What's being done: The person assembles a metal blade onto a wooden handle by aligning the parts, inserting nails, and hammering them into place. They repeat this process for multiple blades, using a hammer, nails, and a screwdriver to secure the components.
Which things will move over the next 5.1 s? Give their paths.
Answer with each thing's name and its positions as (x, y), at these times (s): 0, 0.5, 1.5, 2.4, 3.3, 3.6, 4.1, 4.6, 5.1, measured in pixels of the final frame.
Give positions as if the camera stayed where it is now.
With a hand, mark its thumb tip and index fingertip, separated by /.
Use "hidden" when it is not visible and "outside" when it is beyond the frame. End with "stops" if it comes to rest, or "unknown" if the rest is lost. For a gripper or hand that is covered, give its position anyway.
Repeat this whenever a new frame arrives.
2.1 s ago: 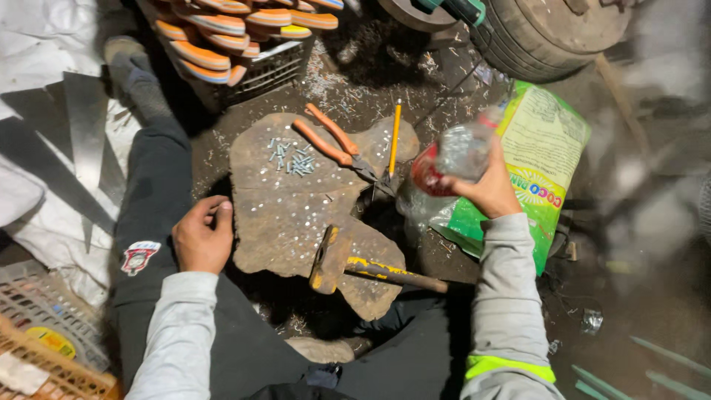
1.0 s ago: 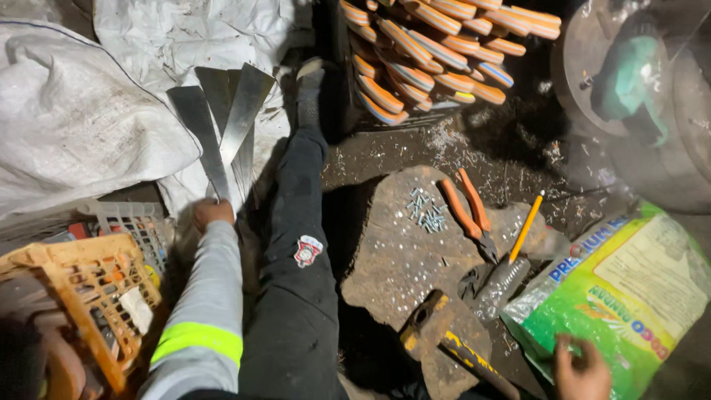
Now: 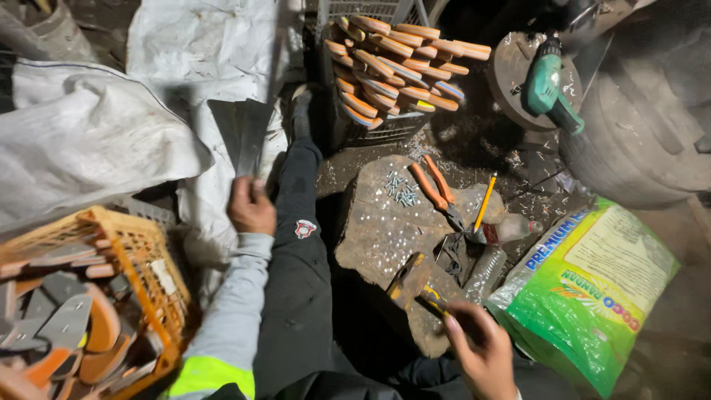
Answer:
tapered steel saw blade: (272, 100) (439, 238) (459, 318) (485, 396) (458, 395) (460, 399) outside outside outside
orange and grey saw handle: hidden hidden (119, 373) (343, 316) (345, 345) (348, 356) (371, 399) outside outside
left hand: (260, 181)/(256, 180) (364, 367)/(353, 341) (118, 348)/(112, 314) (341, 297)/(355, 264) (354, 320)/(372, 288) (365, 340)/(386, 312) outside/(411, 369) outside/(414, 380) outside/(419, 378)
right hand: (451, 319)/(450, 307) (441, 249)/(437, 242) (490, 334)/(490, 331) (464, 364)/(493, 378) (433, 372)/(462, 377) (433, 375)/(465, 384) (448, 396)/(486, 386) outside (444, 397)/(472, 372)

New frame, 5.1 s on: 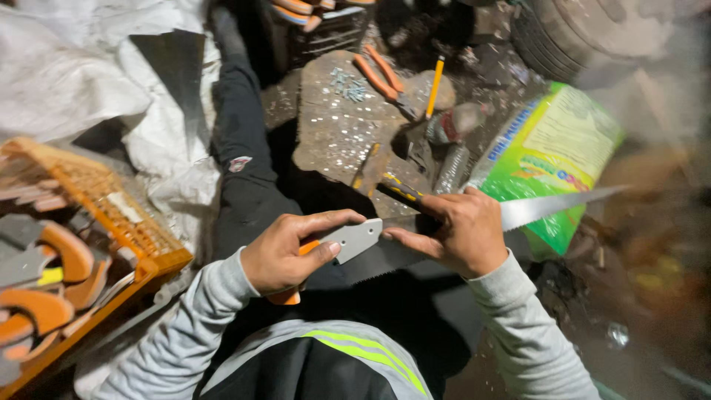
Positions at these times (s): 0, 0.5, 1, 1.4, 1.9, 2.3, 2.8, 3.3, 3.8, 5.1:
tapered steel saw blade: (444, 231) (428, 237) (432, 237) (408, 222) (415, 225) (413, 228) (419, 236) (420, 243) (422, 245) (450, 237)
orange and grey saw handle: (320, 249) (42, 258) (40, 283) (38, 303) stops
orange and grey saw handle: hidden hidden outside (267, 209) (288, 214) (288, 215) (289, 220) (293, 221) (301, 223) (321, 256)
left hand: (340, 245)/(364, 217) (59, 256)/(41, 235) (7, 245)/outside (257, 200)/(272, 181) (282, 203)/(304, 179) (283, 206)/(304, 181) (289, 211)/(304, 183) (304, 216)/(312, 186) (305, 216)/(315, 189) (336, 258)/(358, 227)
right hand: (391, 234)/(415, 209) (383, 233)/(419, 227) (389, 229)/(426, 226) (371, 213)/(413, 211) (382, 211)/(422, 216) (377, 215)/(398, 195) (378, 223)/(415, 221) (379, 228)/(413, 234) (376, 227)/(414, 237) (388, 243)/(435, 237)

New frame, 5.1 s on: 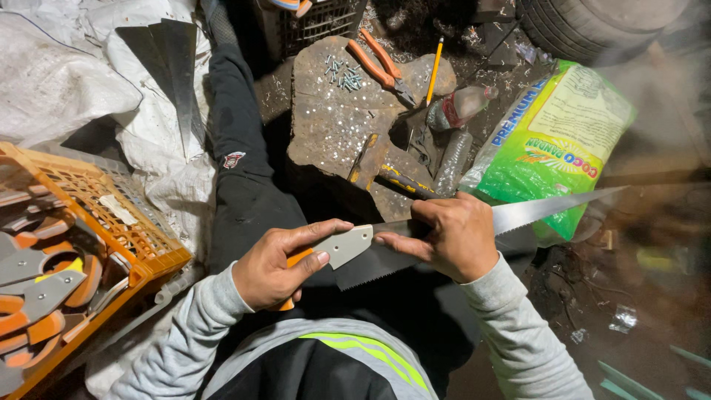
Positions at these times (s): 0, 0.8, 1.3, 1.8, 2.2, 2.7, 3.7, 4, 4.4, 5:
tapered steel saw blade: (444, 233) (442, 233) (451, 231) (449, 230) (447, 232) (367, 152) (389, 108) (404, 112) stops
orange and grey saw handle: (311, 256) (312, 261) (315, 264) (314, 262) (303, 273) (274, 252) (308, 209) (315, 221) stops
yellow pencil: (434, 72) (434, 72) (434, 72) (434, 72) (434, 72) (434, 72) (433, 150) (395, 182) (389, 201) (405, 197)
left hand: (326, 258)/(349, 225) (324, 263)/(347, 228) (324, 268)/(346, 233) (325, 265)/(346, 231) (338, 275)/(355, 235) (292, 235)/(306, 230) (325, 206)/(336, 180) (332, 219)/(344, 191) (331, 220)/(345, 194) (336, 218)/(348, 190)
right hand: (380, 240)/(429, 233) (383, 241)/(435, 233) (386, 247)/(439, 239) (384, 242)/(439, 236) (381, 249)/(428, 233) (506, 55)/(512, 74) (403, 152)/(403, 141) (360, 184)/(360, 173) (350, 196)/(363, 197) (374, 201)/(357, 181)

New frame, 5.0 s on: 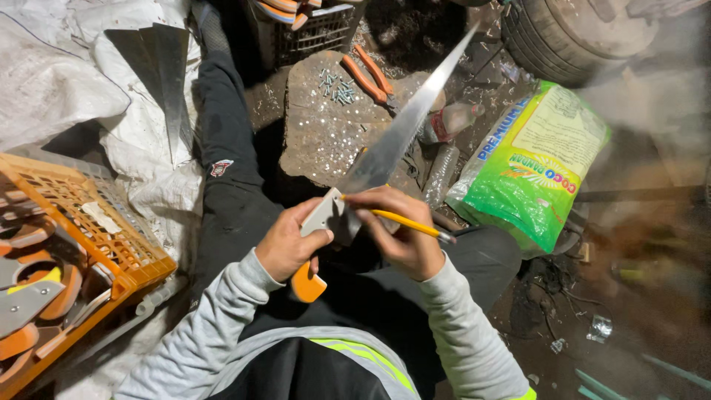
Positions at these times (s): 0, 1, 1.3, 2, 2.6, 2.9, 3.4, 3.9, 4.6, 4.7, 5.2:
tapered steel saw blade: (397, 136) (397, 139) (419, 146) (410, 138) (407, 161) (424, 236) (431, 200) (372, 167) (294, 76) (299, 80) (280, 204)
orange and grey saw handle: (311, 242) (312, 240) (322, 248) (319, 245) (307, 247) (296, 237) (294, 93) (304, 89) stops
yellow pencil: (400, 220) (362, 266) (371, 260) (412, 234) (403, 249) (435, 225) (470, 220) (409, 214) (429, 94) (428, 97) (430, 101)
left hand: (330, 235)/(342, 207) (332, 238)/(346, 210) (345, 246)/(358, 214) (337, 241)/(350, 210) (327, 250)/(346, 218) (313, 240)/(335, 220) (295, 82)/(288, 74) (366, 191)/(354, 167) (332, 89)/(296, 21) (323, 94)/(298, 19) (300, 212)/(289, 158)
right hand: (369, 222)/(353, 202) (345, 256)/(332, 236) (352, 256)/(339, 240) (373, 215)/(369, 207) (381, 231)/(360, 200) (425, 219)/(424, 213) (449, 189)/(452, 191) (403, 179)/(407, 167) (428, 109)/(437, 103) (426, 109)/(436, 102) (411, 168)/(419, 155)

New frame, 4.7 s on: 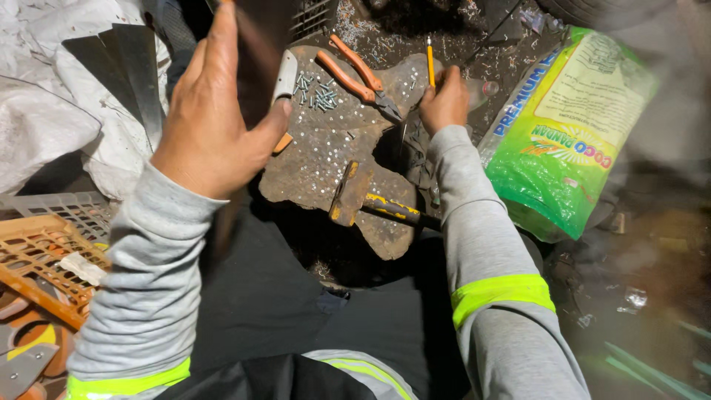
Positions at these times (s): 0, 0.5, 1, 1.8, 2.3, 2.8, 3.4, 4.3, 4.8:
tapered steel saw blade: (253, 94) (268, 218) stops
yellow pencil: (431, 72) (430, 87) stops
hammer with worn yellow handle: (380, 204) (380, 204) (380, 204) (380, 204) (373, 207) (395, 204) (400, 206) (406, 194) (406, 193)
steel punch rod: hidden hidden hidden hidden (326, 271) (243, 219) (247, 119) (250, 119) (252, 117)
left hand: (278, 117)/(223, 29) (287, 230)/(265, 175) (320, 260)/(321, 252) (304, 227)/(302, 227) (337, 275)/(336, 273) (260, 237)/(258, 250) (220, 63)/(236, 120) (221, 74)/(237, 121) (228, 74)/(242, 122)
right hand: (429, 87)/(441, 78) (406, 176)/(416, 159) (380, 216)/(389, 197) (387, 224)/(395, 202) (380, 220)/(397, 201) (398, 218)/(408, 220) (398, 223)/(410, 220) (404, 215)/(412, 218) (403, 214)/(411, 216)

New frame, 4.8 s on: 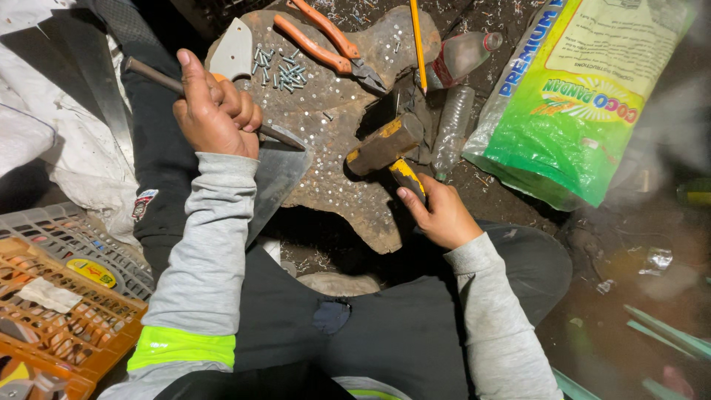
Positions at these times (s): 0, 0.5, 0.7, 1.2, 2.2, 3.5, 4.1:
hammer with worn yellow handle: (401, 168) (400, 168) (398, 167) (428, 146) (395, 201) outside (464, 297)
steel punch rod: (214, 103) (222, 100) (233, 106) (290, 141) (330, 146) (318, 134) (210, 196)
left hand: (174, 56)/(205, 110) (191, 53)/(212, 113) (221, 65)/(242, 118) (312, 106)/(310, 148) (341, 116)/(336, 120) (334, 118)/(332, 134) (227, 188)/(214, 186)
right hand: (400, 192)/(409, 192) (400, 191)/(410, 193) (399, 191)/(411, 192) (422, 189)/(423, 180) (382, 216)/(403, 195) (468, 197)/(474, 192) (460, 315)/(457, 328)

